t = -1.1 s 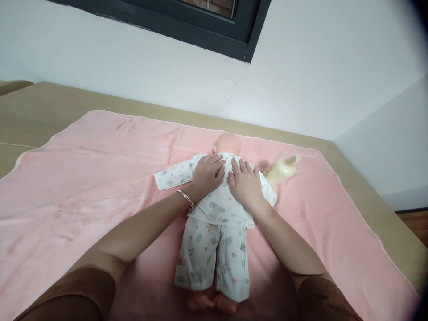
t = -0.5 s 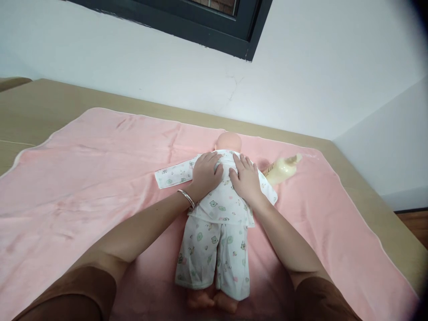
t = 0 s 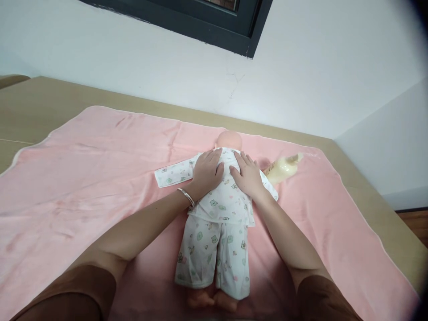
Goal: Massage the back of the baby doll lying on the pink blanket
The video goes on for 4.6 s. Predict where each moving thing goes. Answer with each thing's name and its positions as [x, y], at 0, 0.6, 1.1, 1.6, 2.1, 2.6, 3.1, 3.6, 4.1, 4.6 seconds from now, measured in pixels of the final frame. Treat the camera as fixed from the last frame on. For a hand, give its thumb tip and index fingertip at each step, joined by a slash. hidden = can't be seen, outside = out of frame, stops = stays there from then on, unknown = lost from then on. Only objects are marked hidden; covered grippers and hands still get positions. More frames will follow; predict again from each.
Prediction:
left hand: [222, 163]/[223, 151] [225, 164]/[226, 159] [222, 163]/[224, 158] [222, 165]/[225, 160] [218, 162]/[219, 146] [218, 161]/[220, 148] [224, 163]/[228, 153] [283, 214]/[285, 209] [277, 148]/[298, 161] [260, 168]/[282, 184]
right hand: [232, 167]/[235, 152] [232, 166]/[234, 152] [232, 169]/[236, 160] [232, 171]/[232, 162] [223, 177]/[220, 161] [228, 171]/[228, 156] [232, 215]/[222, 194] [346, 179]/[347, 155] [301, 170]/[288, 162] [297, 156]/[288, 141]

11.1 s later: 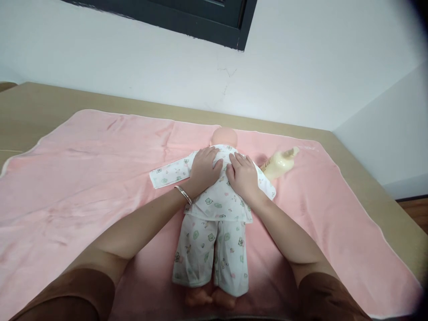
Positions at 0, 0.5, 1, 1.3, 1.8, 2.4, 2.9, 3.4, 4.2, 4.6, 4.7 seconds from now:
right hand: [229, 165]/[228, 155] [229, 165]/[227, 152] [229, 165]/[227, 152] [228, 164]/[227, 152] [227, 166]/[226, 156] [227, 167]/[227, 158] [225, 166]/[224, 154] [226, 166]/[226, 151] [232, 169]/[238, 148] [224, 170]/[223, 153] [224, 170]/[224, 153]

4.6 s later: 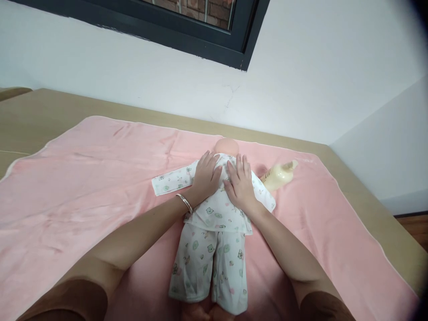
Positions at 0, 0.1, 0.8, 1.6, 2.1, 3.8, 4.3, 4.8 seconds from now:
left hand: [219, 167]/[221, 157] [219, 167]/[221, 157] [219, 166]/[221, 158] [219, 167]/[220, 157] [269, 210]/[273, 181] [226, 220]/[258, 234] [152, 162]/[215, 151] [216, 160]/[222, 162]
right hand: [225, 179]/[225, 163] [226, 179]/[226, 163] [225, 182]/[221, 166] [224, 188]/[225, 170] [300, 168]/[297, 153] [198, 266]/[198, 205] outside/[102, 315] [222, 172]/[221, 153]

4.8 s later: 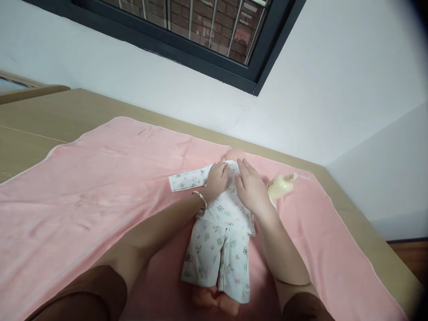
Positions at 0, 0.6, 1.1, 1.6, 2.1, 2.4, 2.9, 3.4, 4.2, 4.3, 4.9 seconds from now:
left hand: [229, 165]/[233, 168] [226, 167]/[230, 170] [221, 166]/[228, 170] [223, 166]/[228, 169] [226, 169]/[229, 172] [230, 172]/[231, 173] [236, 179]/[233, 172] [231, 172]/[230, 172] [235, 178]/[236, 175] stops
right hand: [236, 174]/[236, 160] [232, 178]/[227, 169] [228, 186]/[222, 174] [230, 183]/[234, 170] [234, 180]/[239, 168] [237, 178]/[241, 170] [237, 179]/[239, 169] [237, 179]/[240, 169] [237, 181]/[234, 172] [238, 181]/[236, 173] [238, 180]/[241, 170]

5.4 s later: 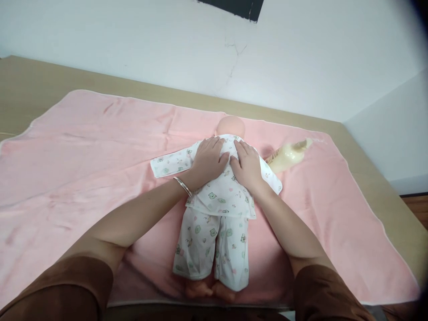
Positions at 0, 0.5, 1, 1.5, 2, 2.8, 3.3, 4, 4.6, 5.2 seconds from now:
left hand: [226, 152]/[225, 140] [226, 154]/[224, 146] [227, 155]/[227, 149] [227, 156]/[229, 155] [225, 153]/[225, 143] [225, 153]/[223, 140] [226, 154]/[223, 144] [227, 156]/[227, 153] [222, 150]/[222, 134] [219, 152]/[219, 132]
right hand: [233, 156]/[235, 141] [232, 157]/[234, 146] [232, 159]/[231, 147] [232, 158]/[230, 150] [233, 156]/[234, 143] [231, 157]/[233, 141] [231, 158]/[234, 143] [231, 163]/[234, 149] [230, 156]/[238, 135] [225, 163]/[223, 148]

